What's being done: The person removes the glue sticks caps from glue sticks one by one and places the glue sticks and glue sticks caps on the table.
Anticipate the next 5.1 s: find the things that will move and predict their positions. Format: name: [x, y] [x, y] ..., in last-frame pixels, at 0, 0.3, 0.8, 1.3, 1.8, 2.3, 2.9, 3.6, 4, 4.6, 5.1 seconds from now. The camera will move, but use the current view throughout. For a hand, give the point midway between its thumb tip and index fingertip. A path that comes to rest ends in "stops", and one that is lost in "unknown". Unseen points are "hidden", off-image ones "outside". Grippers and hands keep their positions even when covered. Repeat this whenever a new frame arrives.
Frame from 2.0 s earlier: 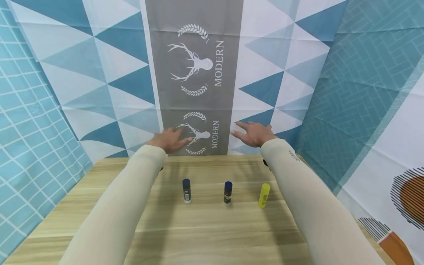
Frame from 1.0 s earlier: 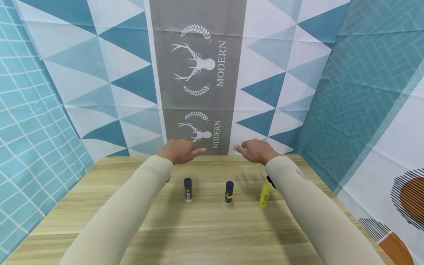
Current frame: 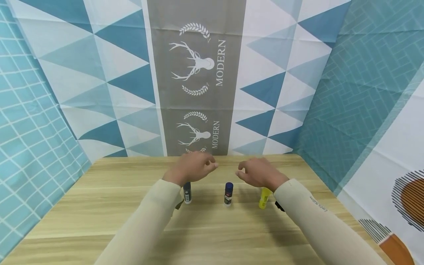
yellow glue stick cap: [266, 191] [266, 191] [266, 191] [266, 191] [266, 191] [266, 191] [266, 191] [267, 189] [268, 189] [277, 189] [279, 192]
left hand: [212, 166] [214, 168] [215, 178] [220, 192] [235, 206] [256, 217] [260, 197] [264, 197] [268, 203] [274, 202] [272, 203]
right hand: [234, 174] [234, 182] [240, 198] [247, 216] [259, 220] [267, 216] [270, 215] [275, 214] [277, 209] [275, 199] [275, 198]

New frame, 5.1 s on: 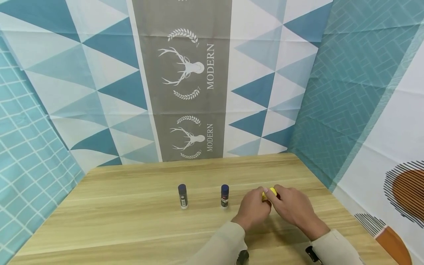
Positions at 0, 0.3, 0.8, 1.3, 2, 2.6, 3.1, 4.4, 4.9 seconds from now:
yellow glue stick: [264, 197] [263, 196] [264, 195] [266, 196] [270, 193] [271, 191] [275, 189] [272, 196] [268, 194]
yellow glue stick cap: [273, 191] [273, 192] [274, 192] [276, 192] hidden hidden hidden [296, 184] [289, 186]
right hand: [270, 198] [270, 197] [270, 196] [272, 196] [276, 190] [280, 186] [282, 184] [288, 191] [283, 192]

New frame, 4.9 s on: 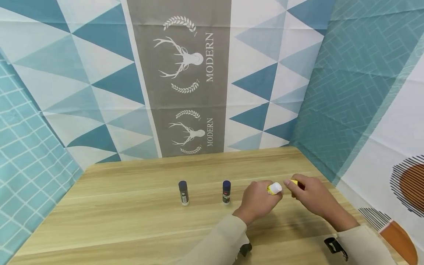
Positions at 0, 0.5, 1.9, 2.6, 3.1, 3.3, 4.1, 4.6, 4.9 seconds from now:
yellow glue stick cap: [293, 183] [291, 197] [289, 222] stops
left hand: [275, 197] [276, 192] [276, 187] [279, 186] [266, 192] [267, 194] [274, 205] [270, 208] [265, 208]
right hand: [287, 189] [283, 198] [277, 203] [271, 194] [267, 191] [266, 192] [263, 191] [267, 190] [273, 186]

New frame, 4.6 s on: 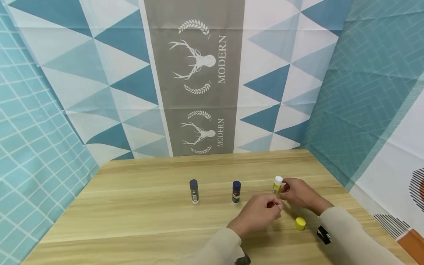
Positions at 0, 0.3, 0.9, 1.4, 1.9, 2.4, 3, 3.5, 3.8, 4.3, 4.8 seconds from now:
dark blue glue stick cap: [237, 185] [237, 185] [237, 185] [237, 185] [237, 185] [237, 186] [238, 186] [239, 185] [239, 184] [243, 186] [244, 190]
left hand: [281, 209] [275, 209] [255, 208] [237, 208] [229, 191] [235, 189] [239, 197] [242, 196] [242, 194] [244, 198] [249, 199]
right hand: [277, 192] [283, 188] [287, 194] [272, 203] [261, 215] [262, 224] [261, 226] [261, 221] [256, 215] [251, 198] [246, 196]

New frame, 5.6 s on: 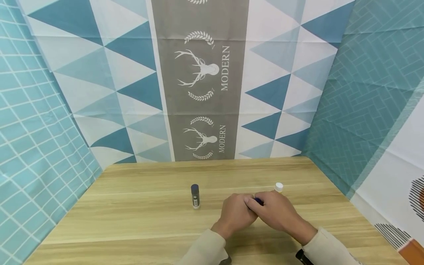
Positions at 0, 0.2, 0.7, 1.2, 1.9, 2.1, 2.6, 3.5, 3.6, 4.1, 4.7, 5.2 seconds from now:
black glue stick with red-marked label: [250, 204] [249, 206] [247, 208] [247, 207] [239, 201] [238, 200] [240, 200] [238, 198] [238, 197] [239, 196] [238, 191] [235, 192]
dark blue glue stick cap: [258, 201] [259, 202] [259, 205] [262, 201] [265, 210] [264, 219] [259, 232] stops
left hand: [249, 212] [249, 212] [248, 214] [244, 214] [241, 210] [242, 209] [246, 209] [247, 205] [247, 202] [246, 197] [237, 190] [234, 191]
right hand: [251, 207] [252, 208] [253, 211] [256, 209] [259, 216] [257, 225] [255, 240] [243, 219] [240, 217] [237, 210] [233, 197] [231, 198]

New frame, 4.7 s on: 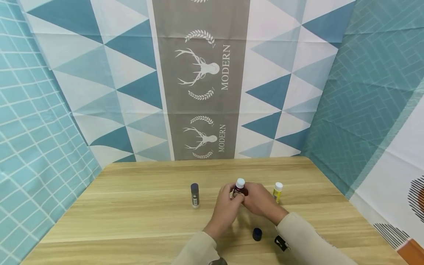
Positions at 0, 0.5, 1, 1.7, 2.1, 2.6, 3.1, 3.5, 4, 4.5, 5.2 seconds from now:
dark gray glue stick with cap: [195, 196] [195, 196] [195, 196] [195, 196] [195, 196] [195, 196] [195, 196] [195, 196] [195, 194] [198, 193] [207, 197]
left hand: [237, 189] [234, 190] [233, 193] [234, 212] [222, 210] [195, 207] [184, 195] [190, 195] [196, 200] [198, 200] [209, 202]
right hand: [233, 196] [231, 197] [231, 197] [237, 201] [237, 204] [227, 206] [226, 208] [223, 208] [222, 209] [222, 210] [220, 198]

